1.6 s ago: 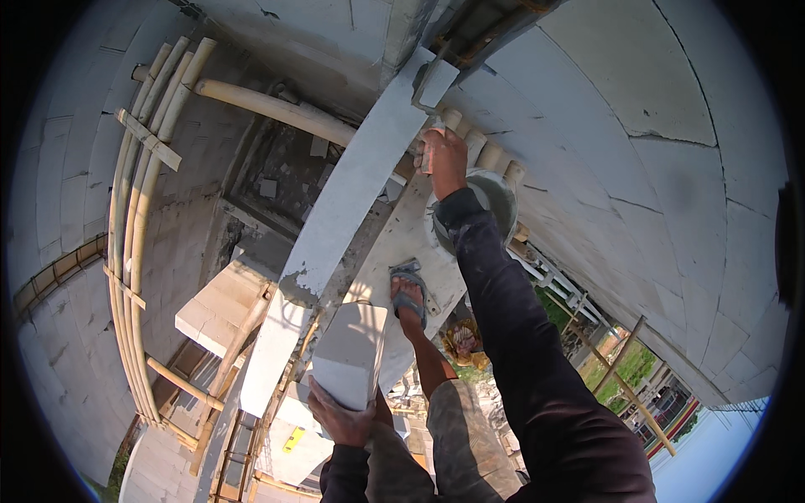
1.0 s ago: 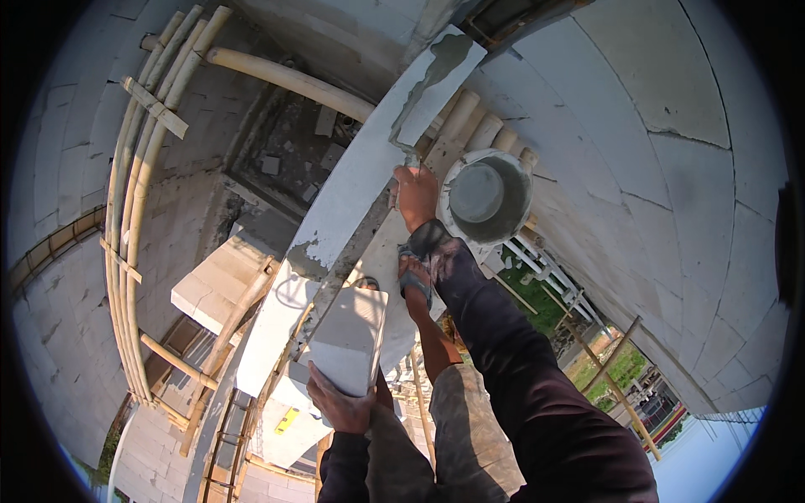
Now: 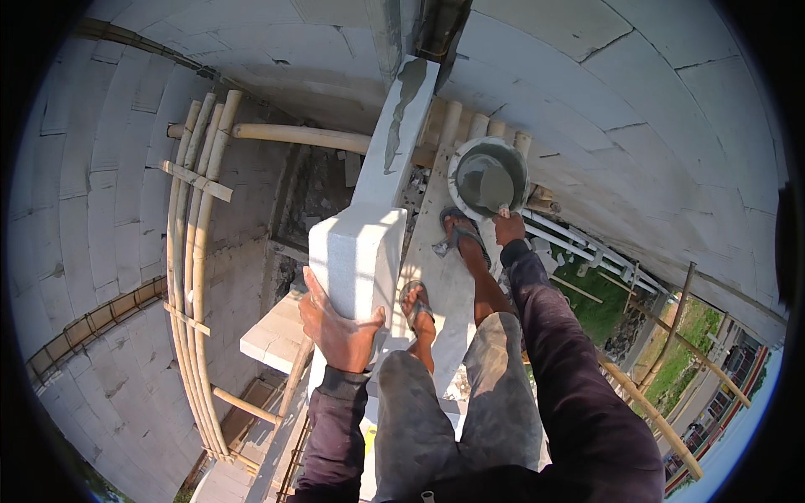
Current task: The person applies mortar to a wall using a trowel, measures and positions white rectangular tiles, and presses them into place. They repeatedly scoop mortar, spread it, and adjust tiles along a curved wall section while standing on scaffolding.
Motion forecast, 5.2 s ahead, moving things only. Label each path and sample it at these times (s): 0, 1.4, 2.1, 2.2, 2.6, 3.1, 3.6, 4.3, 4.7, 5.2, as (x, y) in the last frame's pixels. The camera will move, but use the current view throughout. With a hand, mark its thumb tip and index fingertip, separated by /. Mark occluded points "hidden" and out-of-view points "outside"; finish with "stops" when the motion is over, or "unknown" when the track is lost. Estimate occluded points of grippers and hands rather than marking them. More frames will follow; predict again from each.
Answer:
short white concrete block: (357, 267) (405, 72) (407, 70) (406, 68) (405, 68) (396, 91) (398, 96) (394, 92) (408, 75) (413, 71)
mortar trowel with orange handle: (497, 195) (483, 205) (483, 205) (483, 205) (483, 205) (484, 192) (488, 205) stops
hammer with wooden handle: (444, 248) (444, 248) (444, 248) (444, 248) (444, 248) (444, 248) (444, 248) (444, 248) (456, 249) (466, 161)
left hand: (378, 314)/(303, 274) (416, 92)/(380, 44) (411, 86)/(380, 41) (411, 86)/(381, 40) (420, 86)/(379, 42) (401, 141)/(350, 99) (403, 135)/(349, 99) (404, 131)/(344, 102) (410, 119)/(370, 75) (414, 120)/(379, 76)
right hand: (494, 217)/(502, 213) (423, 277)/(419, 281) (425, 276)/(421, 281) (426, 276)/(423, 280) (435, 259)/(434, 262) (490, 202)/(498, 199) (480, 235)/(487, 236) (466, 279)/(473, 266) (463, 276)/(472, 267) (452, 195)/(451, 200)

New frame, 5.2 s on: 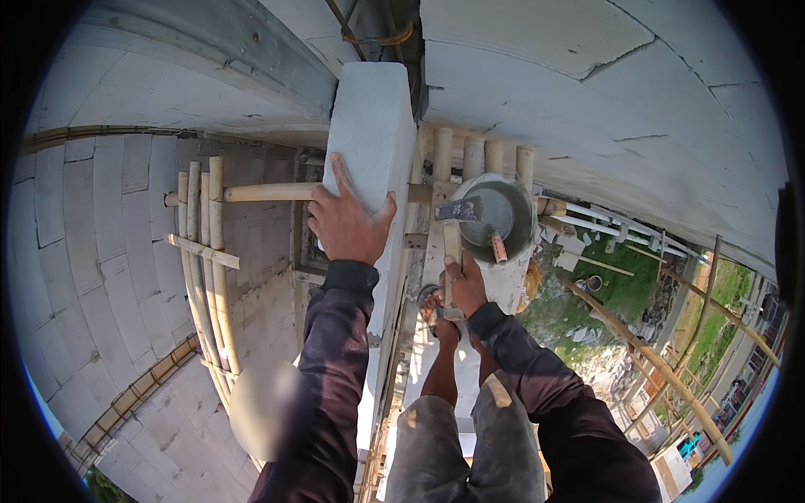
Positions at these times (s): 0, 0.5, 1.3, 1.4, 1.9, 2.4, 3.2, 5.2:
short white concrete block: (371, 138) (369, 143) (385, 136) (386, 135) (387, 138) (390, 155) (396, 151) (353, 162)
hammer with wooden handle: (454, 236) (418, 143) (350, 107) (346, 114) (338, 113) (349, 151) (333, 163) (391, 281)
left hand: (386, 199)/(331, 158) (385, 203)/(329, 161) (395, 202)/(336, 158) (395, 202)/(337, 157) (393, 205)/(334, 160) (351, 184)/(330, 199) (348, 180)/(348, 207) (317, 186)/(318, 210)
right hand: (448, 260)/(450, 260) (414, 157)/(410, 163) (421, 159)/(423, 131) (424, 162)/(424, 135) (422, 183)/(430, 156) (432, 183)/(435, 157) (429, 191)/(435, 164) (403, 303)/(406, 301)

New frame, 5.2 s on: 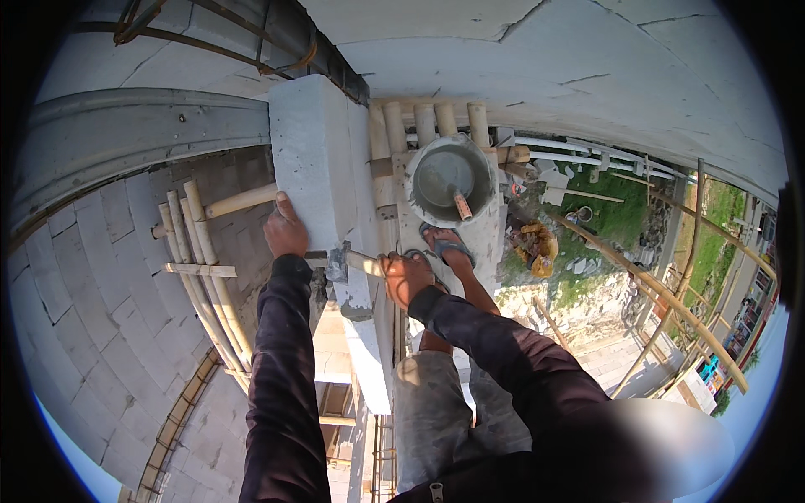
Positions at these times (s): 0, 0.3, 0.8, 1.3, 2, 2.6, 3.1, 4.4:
short white concrete block: (308, 161) (306, 162) (306, 152) (310, 150) (304, 160) (318, 242) stops
hammer with wooden handle: (360, 263) (384, 291) (289, 176) (313, 175) (408, 248) (468, 246) (453, 239) hidden
left hand: (278, 198)/(286, 215) (280, 198)/(289, 212) (287, 197)/(298, 215) (295, 193)/(305, 215) (288, 196)/(298, 214) (369, 319)/(371, 316) (394, 333)/(392, 328) (298, 230)/(308, 226)
right hand: (381, 276)/(385, 273) (412, 307)/(414, 289) (328, 218)/(326, 187) (347, 205)/(350, 182) (428, 273)/(430, 251) (473, 263)/(486, 249) (465, 256)/(473, 242) (370, 238)/(369, 230)

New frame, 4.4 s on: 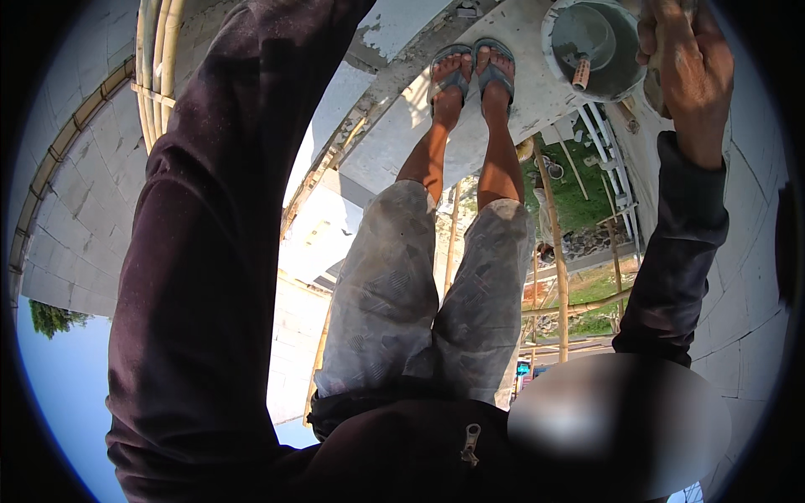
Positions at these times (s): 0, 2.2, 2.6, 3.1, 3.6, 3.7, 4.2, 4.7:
mortar trowel with orange handle: (582, 67) (591, 67) outside (372, 57) (363, 120) (446, 75) (593, 46) (603, 65)
left hand: outside (393, 257)/(389, 250) (389, 255)/(387, 251) (385, 257)/(383, 251) (386, 257)/(383, 250) (386, 257)/(384, 250) (394, 258)/(392, 253) (414, 268)/(409, 264)
right hand: (641, 7)/outside (575, 97)/(585, 101) (452, 43)/(455, 48) (373, 71)/(379, 69) (374, 125)/(377, 116) (423, 114)/(427, 108) (582, 71)/(591, 69) (601, 111)/(615, 98)

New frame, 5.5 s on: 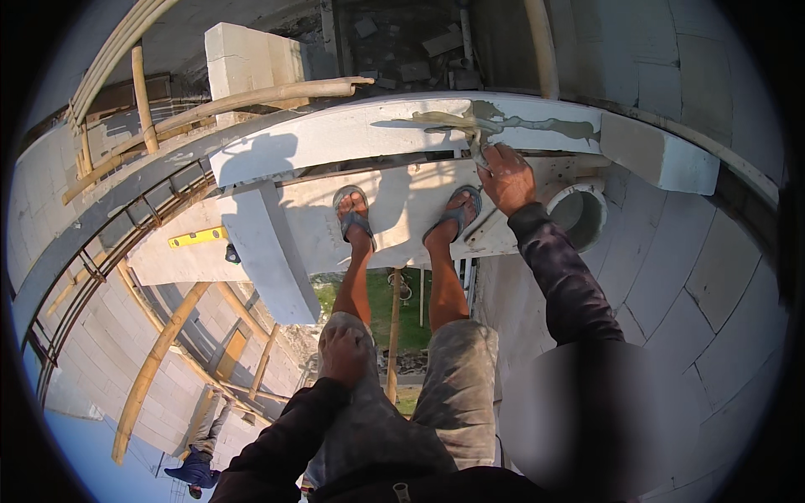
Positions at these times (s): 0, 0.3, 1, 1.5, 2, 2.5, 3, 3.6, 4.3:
mortar trowel with orange handle: (455, 126) (434, 126) (443, 125) (452, 128) (526, 139) (567, 221) (556, 218) (616, 160) (566, 228)
left hand: (363, 341)/(359, 338) (355, 341)/(350, 337) (348, 337)/(345, 331) (349, 334)/(345, 330) (343, 328)/(337, 325) (342, 325)/(332, 317) (341, 324)/(328, 316) (349, 320)/(335, 313) (339, 335)/(327, 324)
right hand: (482, 168)/(484, 152) (434, 167)/(432, 153) (457, 168)/(456, 150) (492, 169)/(494, 154) (553, 170)/(558, 160) (556, 255)/(562, 253) (548, 245)/(553, 245) (628, 216)/(619, 212) (562, 251)/(564, 250)

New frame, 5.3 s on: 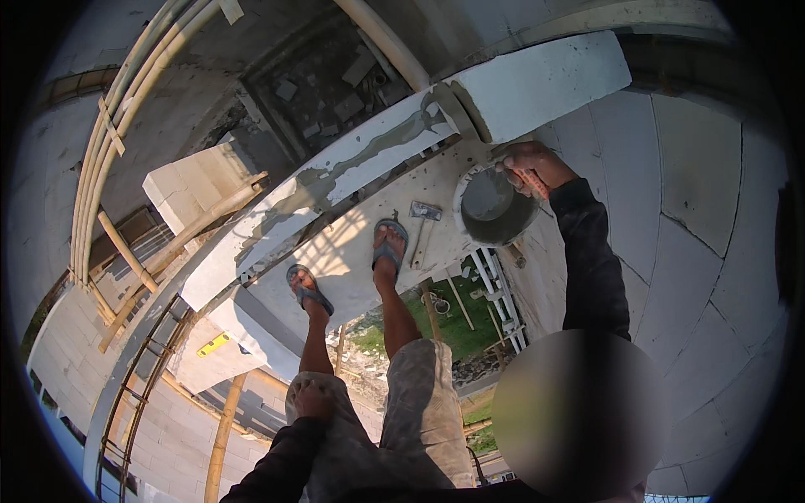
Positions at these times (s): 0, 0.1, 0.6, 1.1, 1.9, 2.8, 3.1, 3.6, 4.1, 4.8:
mortar trowel with orange handle: (465, 126) (476, 134) (501, 202) (487, 200) (506, 214) hidden hidden hidden hidden hidden
long white concrete block: (262, 333) (262, 333) (262, 333) (262, 333) (262, 333) (272, 336) (294, 352) (290, 314) (292, 320) (281, 335)
left hand: (330, 390)/(321, 384) (331, 390)/(322, 385) (330, 395)/(323, 390) (330, 395)/(321, 391) (320, 394)/(314, 391) (314, 390)/(315, 391) (317, 383)/(331, 387) (321, 379)/(333, 370) (304, 383)/(314, 385) (303, 386)/(281, 387)
right hand: (509, 163)/(502, 169) (531, 177)/(522, 182) (515, 225)/(519, 224) (494, 237)/(503, 225) (523, 238)/(526, 240) (308, 275)/(310, 271) (250, 279)/(246, 275) (227, 302)/(234, 284) (224, 301)/(237, 282) (259, 330)/(235, 333)

